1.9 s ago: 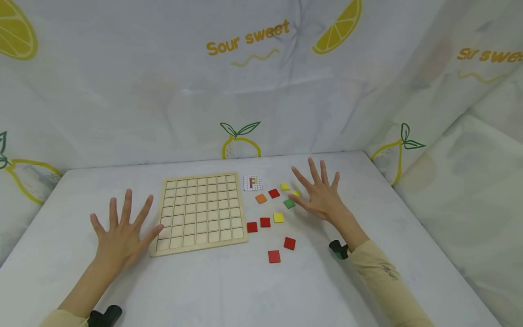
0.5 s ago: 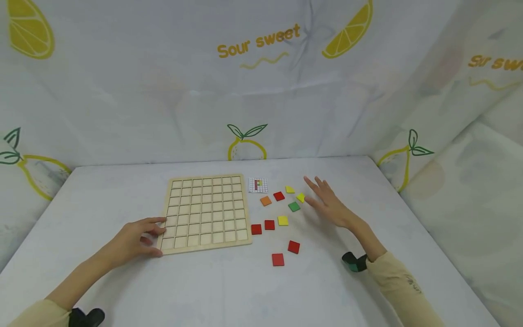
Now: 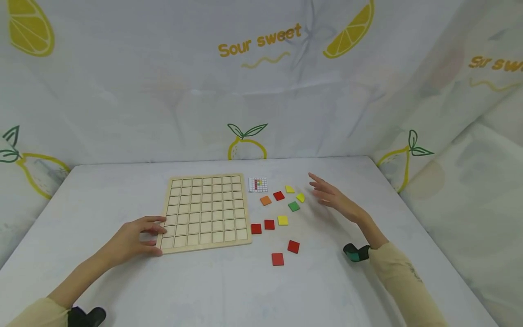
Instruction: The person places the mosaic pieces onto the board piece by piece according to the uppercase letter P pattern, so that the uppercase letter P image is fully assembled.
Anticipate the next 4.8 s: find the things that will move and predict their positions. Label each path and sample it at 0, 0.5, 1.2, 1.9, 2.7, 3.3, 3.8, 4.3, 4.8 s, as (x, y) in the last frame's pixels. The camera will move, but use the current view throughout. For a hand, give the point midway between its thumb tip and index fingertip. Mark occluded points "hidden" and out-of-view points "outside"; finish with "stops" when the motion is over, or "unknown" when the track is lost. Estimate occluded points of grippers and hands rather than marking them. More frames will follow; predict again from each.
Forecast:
yellow square tile: (301, 197) (301, 197) (301, 197) (299, 196) (304, 192) (302, 187) (293, 186) (280, 183) (262, 184)
right hand: (318, 184) (316, 189) (309, 196) (305, 197) (312, 193) (310, 188) (300, 186) (287, 184) (268, 184)

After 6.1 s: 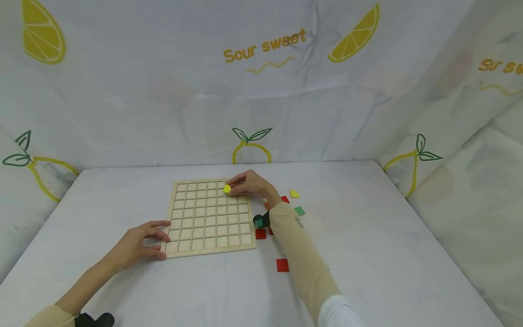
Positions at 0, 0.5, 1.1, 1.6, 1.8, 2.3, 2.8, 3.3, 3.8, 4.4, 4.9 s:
right hand: (233, 189) (229, 192) (229, 193) (229, 193) (231, 190) (261, 176) (292, 178) (305, 186) (306, 190) (304, 190) (296, 191)

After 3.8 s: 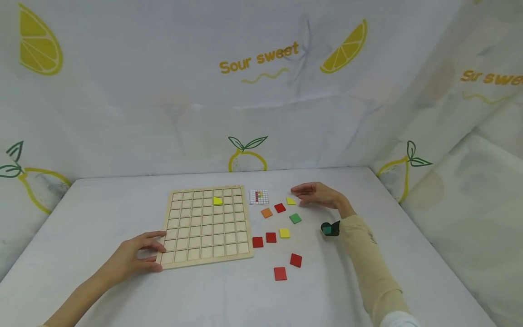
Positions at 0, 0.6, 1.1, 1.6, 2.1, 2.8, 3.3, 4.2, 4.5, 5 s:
orange square tile: (266, 213) (266, 213) (266, 213) (266, 213) (263, 218) (259, 218) (259, 218) (269, 208) (264, 207) (250, 206)
right hand: (302, 197) (300, 197) (292, 197) (277, 201) (268, 212) (266, 219) (266, 220) (277, 209) (272, 208) (260, 207)

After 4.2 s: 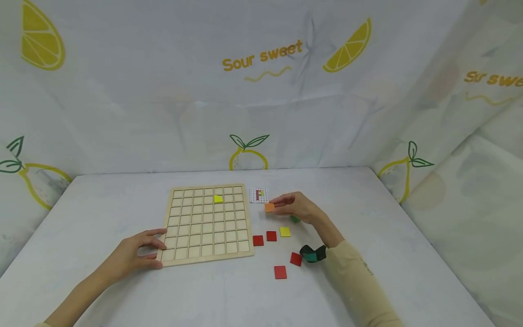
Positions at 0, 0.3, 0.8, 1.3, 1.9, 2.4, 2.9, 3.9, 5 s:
orange square tile: (270, 207) (265, 206) (251, 205) (237, 200) (221, 198) (216, 196) (211, 198) stops
right hand: (278, 208) (273, 207) (261, 205) (246, 200) (231, 197) (223, 196) (219, 198) (221, 192) (287, 191)

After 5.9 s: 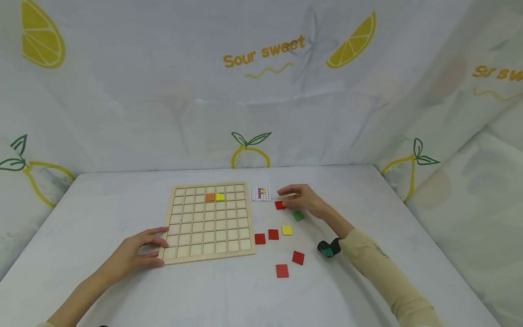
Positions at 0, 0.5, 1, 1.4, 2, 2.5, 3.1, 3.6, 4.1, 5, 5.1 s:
red square tile: (279, 205) (278, 205) (274, 212) (274, 213) (274, 213) (277, 210) (277, 205) (261, 198) (244, 194) (213, 192) (210, 193)
right hand: (287, 198) (286, 203) (280, 208) (281, 213) (282, 214) (284, 210) (285, 206) (269, 198) (252, 194) (221, 191) (217, 192)

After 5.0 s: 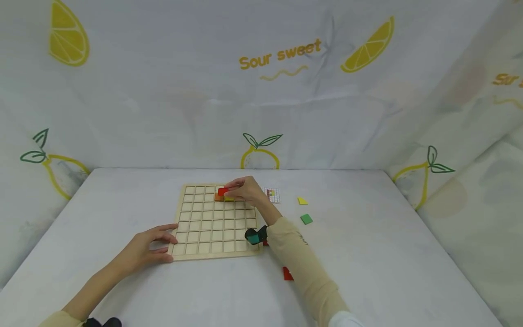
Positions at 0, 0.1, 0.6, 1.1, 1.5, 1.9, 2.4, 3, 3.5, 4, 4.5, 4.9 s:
red square tile: (223, 192) (220, 193) (215, 195) (210, 196) stops
right hand: (231, 191) (227, 192) (220, 195) (217, 195) (216, 195) (221, 192) (244, 189) (285, 206) (308, 232) (322, 251) (311, 249) (309, 257)

